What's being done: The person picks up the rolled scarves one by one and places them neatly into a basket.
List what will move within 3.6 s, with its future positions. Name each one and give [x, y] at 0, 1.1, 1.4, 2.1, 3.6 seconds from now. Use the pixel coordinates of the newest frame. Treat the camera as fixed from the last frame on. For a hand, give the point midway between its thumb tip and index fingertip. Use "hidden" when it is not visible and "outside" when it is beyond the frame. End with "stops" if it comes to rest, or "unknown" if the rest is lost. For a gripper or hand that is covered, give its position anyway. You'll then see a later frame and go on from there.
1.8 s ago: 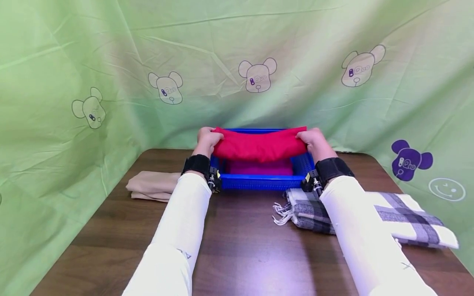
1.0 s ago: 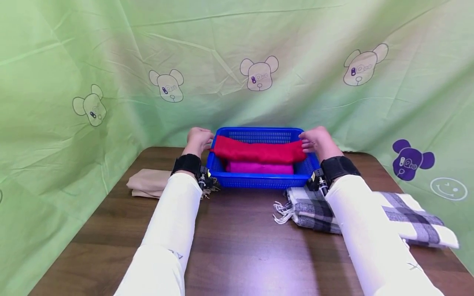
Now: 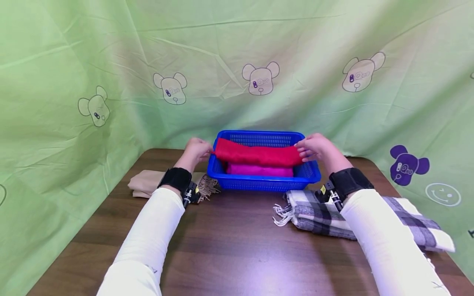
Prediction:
left hand: [211, 150] [212, 170] [215, 179] [234, 197] [276, 206]
right hand: [297, 147] [294, 164] [295, 170] [307, 183] [355, 194]

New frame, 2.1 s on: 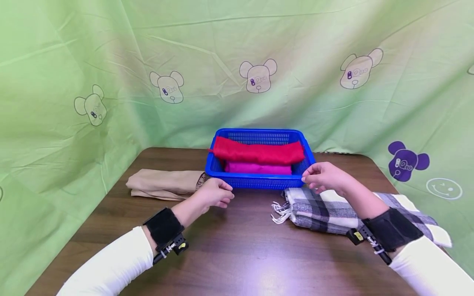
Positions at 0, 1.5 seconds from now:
left hand: [232, 196] [275, 204]
right hand: [306, 181] [354, 191]

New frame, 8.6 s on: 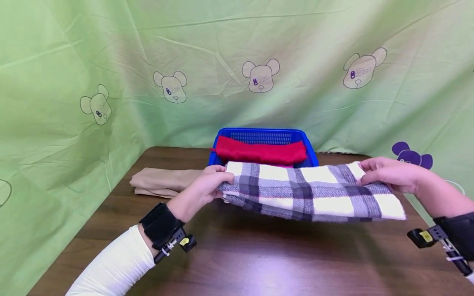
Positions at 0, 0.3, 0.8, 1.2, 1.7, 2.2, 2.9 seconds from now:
gray and white plaid scarf: [310, 192] [306, 184] [296, 170] [287, 159] [280, 149] [276, 144] [271, 135]
left hand: [232, 180] [227, 172] [219, 160] [215, 150] [215, 141] [216, 135] [216, 126]
right hand: [362, 184] [358, 173] [345, 159] [335, 147] [327, 138] [321, 134] [316, 124]

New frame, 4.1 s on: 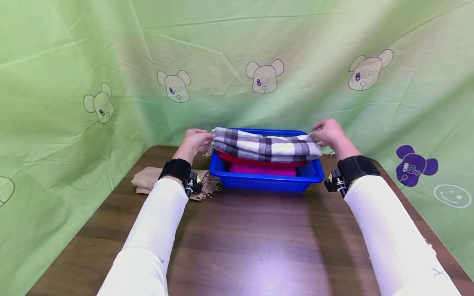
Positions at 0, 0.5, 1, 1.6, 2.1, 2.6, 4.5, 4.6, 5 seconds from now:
left hand: [210, 134] [203, 140] [191, 150] [184, 162] [180, 168] [169, 172] unknown
right hand: [314, 132] [311, 136] [296, 149] [277, 168] [264, 182] [251, 197] [203, 190] [203, 189] [200, 186]

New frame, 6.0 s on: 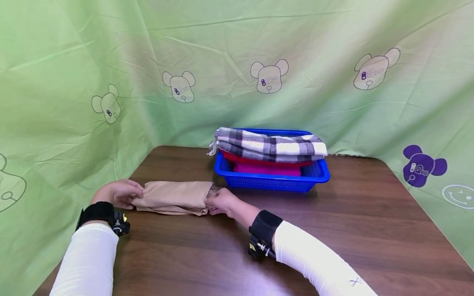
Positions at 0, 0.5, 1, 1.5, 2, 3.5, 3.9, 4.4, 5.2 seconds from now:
beige fringed scarf: [175, 197] [174, 197] [174, 197] [174, 200] [175, 203] [183, 205] [193, 207] [206, 210] [218, 214]
left hand: [139, 198] [136, 191] [138, 192] [139, 196] [139, 200] [147, 198] [157, 200] [170, 202] [179, 205]
right hand: [203, 205] [208, 202] [204, 196] [204, 199] [206, 202] [219, 205] [230, 208] [243, 212] [253, 216]

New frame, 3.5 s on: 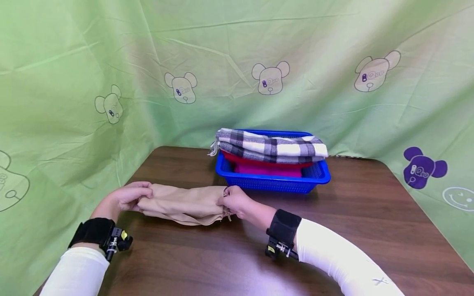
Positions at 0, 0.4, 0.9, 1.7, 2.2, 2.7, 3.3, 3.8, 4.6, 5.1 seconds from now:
beige fringed scarf: [184, 205] [194, 206] [207, 210] [219, 214] [224, 215] [229, 215] [236, 215] [244, 216] [254, 217] [260, 214]
left hand: [148, 198] [158, 199] [171, 202] [181, 205] [185, 206] [190, 206] [196, 207] [204, 208] [214, 207] [218, 207]
right hand: [220, 205] [231, 208] [244, 213] [254, 216] [261, 216] [266, 217] [275, 217] [283, 219] [293, 219] [299, 214]

